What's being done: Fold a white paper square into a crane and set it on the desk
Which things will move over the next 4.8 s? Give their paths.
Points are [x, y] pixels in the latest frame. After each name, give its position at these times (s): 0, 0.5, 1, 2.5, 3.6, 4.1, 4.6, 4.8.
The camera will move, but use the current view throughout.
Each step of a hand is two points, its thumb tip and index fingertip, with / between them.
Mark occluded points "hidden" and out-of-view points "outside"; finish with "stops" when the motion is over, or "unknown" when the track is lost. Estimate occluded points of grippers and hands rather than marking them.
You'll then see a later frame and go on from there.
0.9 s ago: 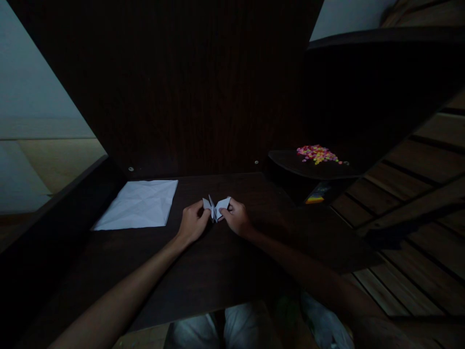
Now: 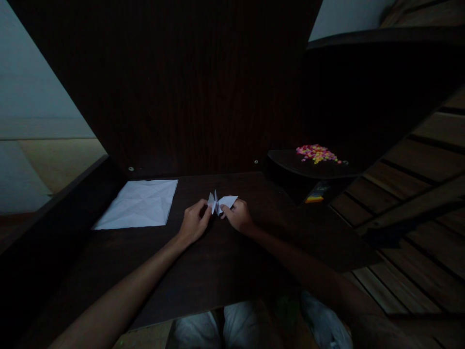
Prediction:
white paper crane: [218, 205] [215, 205] [216, 205] [215, 202] [219, 207] [225, 210] [222, 213] [223, 213]
left hand: [211, 207]/[211, 211] [209, 203]/[209, 215] [212, 204]/[212, 205] [210, 200]/[209, 201] [216, 203]/[217, 205] [221, 219]/[224, 215] [225, 220]/[224, 223] [224, 219]/[223, 223]
right hand: [221, 205]/[220, 210] [220, 206]/[218, 210] [220, 207]/[218, 210] [221, 198]/[221, 205] [221, 200]/[223, 205] [224, 201]/[229, 207] stops

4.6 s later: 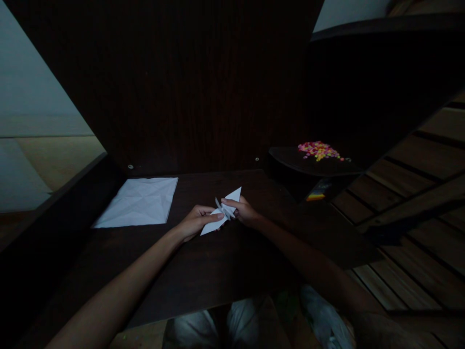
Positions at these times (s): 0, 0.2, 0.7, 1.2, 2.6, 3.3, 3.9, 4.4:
left hand: [225, 218]/[225, 221] [224, 218]/[223, 221] [224, 217]/[223, 220] [223, 219]/[223, 223] [221, 214]/[220, 216] [220, 208]/[221, 216] [217, 205]/[215, 216] [209, 203]/[209, 201]
right hand: [221, 201]/[228, 208] [222, 199]/[227, 206] [224, 193]/[230, 201] [226, 195]/[232, 204] [226, 193]/[232, 201] [226, 194]/[231, 201] [228, 191]/[232, 194] [233, 188]/[235, 195]

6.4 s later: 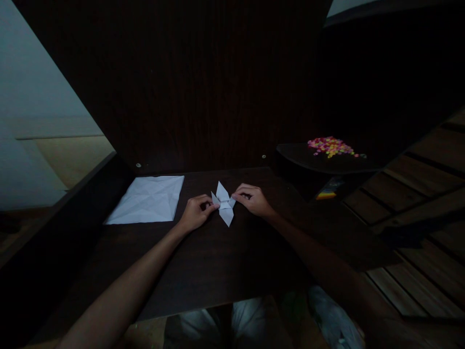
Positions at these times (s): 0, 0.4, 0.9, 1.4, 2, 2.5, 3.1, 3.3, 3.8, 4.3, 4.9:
white paper crane: [225, 205] [225, 201] [243, 177] [257, 170] [259, 173] [255, 174] [226, 193] [226, 194] [223, 193] [222, 192] [238, 184]
left hand: [219, 205]/[216, 208] [216, 200]/[216, 197] [209, 195]/[212, 193] [211, 198]/[215, 197] [212, 199]/[216, 198] [213, 200]/[217, 199] [221, 207]/[223, 203] [219, 207]/[221, 203] [217, 206]/[219, 202] [216, 205]/[220, 200] [221, 208]/[222, 204]
right hand: [232, 195]/[232, 199] [232, 198]/[231, 198] [251, 174]/[249, 174] [262, 168]/[263, 167] [266, 166]/[269, 166] [263, 170]/[260, 171] [236, 183]/[235, 184] [235, 185]/[233, 185] [233, 185]/[231, 185] [232, 184]/[230, 185] [246, 174]/[245, 175]

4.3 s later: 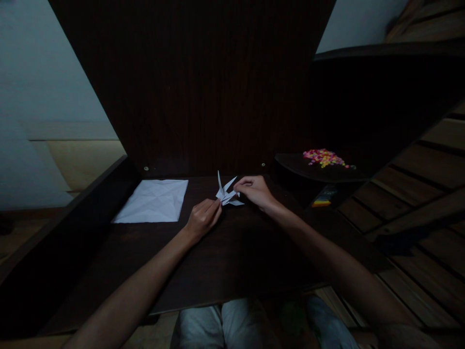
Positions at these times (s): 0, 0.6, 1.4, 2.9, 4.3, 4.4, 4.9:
white paper crane: [226, 195] [240, 189] [227, 197] [260, 182] [261, 175] [262, 175] [265, 175]
left hand: [220, 207]/[224, 202] [224, 210]/[226, 206] [223, 209]/[225, 207] [233, 222]/[226, 227] [232, 222]/[226, 227] [232, 222]/[226, 227] [202, 196]/[198, 199]
right hand: [235, 188]/[234, 188] [248, 179]/[247, 180] [234, 185]/[233, 186] [263, 179]/[263, 180] [265, 172]/[272, 164] [270, 171]/[276, 164] [230, 206]/[228, 207]

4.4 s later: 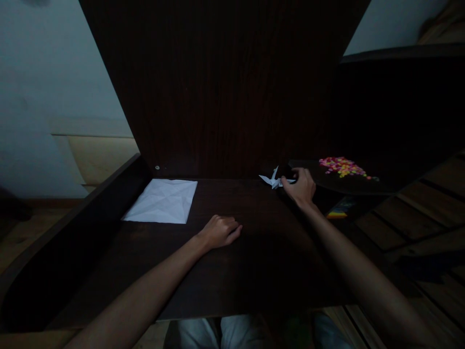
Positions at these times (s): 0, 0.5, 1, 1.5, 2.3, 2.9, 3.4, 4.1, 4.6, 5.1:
white paper crane: [274, 181] [277, 181] [277, 181] [277, 181] [276, 180] [264, 181] stops
left hand: [241, 228]/[234, 233] [212, 199]/[207, 202] [192, 195]/[177, 196] [196, 193]/[179, 199] [194, 193]/[180, 200] [193, 193]/[184, 199] stops
right hand: [283, 177]/[290, 171] [239, 211]/[237, 212] [239, 215]/[237, 216] [251, 204]/[249, 204] [277, 184]/[282, 182] [266, 183]/[266, 186] [266, 184]/[267, 185] [265, 186]/[268, 186] [265, 187]/[268, 186] [262, 188]/[266, 191]

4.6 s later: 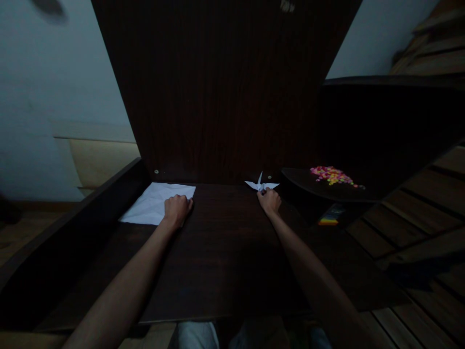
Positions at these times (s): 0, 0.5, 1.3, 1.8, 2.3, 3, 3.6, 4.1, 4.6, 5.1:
creased white paper square: [160, 204] [160, 204] [160, 204] [160, 204] [160, 204] [213, 174] [223, 209] [227, 210] [225, 222] [227, 221]
left hand: [191, 199]/[182, 203] [191, 199]/[183, 204] [191, 199]/[183, 203] [191, 197]/[184, 202] [186, 202]/[186, 205] [210, 196]/[214, 192] [206, 196]/[202, 198] [211, 199]/[210, 195] [215, 201]/[210, 187] [216, 202]/[214, 198]
right hand: [260, 193]/[263, 193] [257, 194]/[261, 198] [253, 199]/[256, 205] [245, 208]/[248, 217] [244, 209]/[248, 219] [239, 207]/[243, 216] [242, 204]/[241, 198] [244, 203]/[242, 201] [231, 222]/[223, 215] [231, 224]/[226, 222]

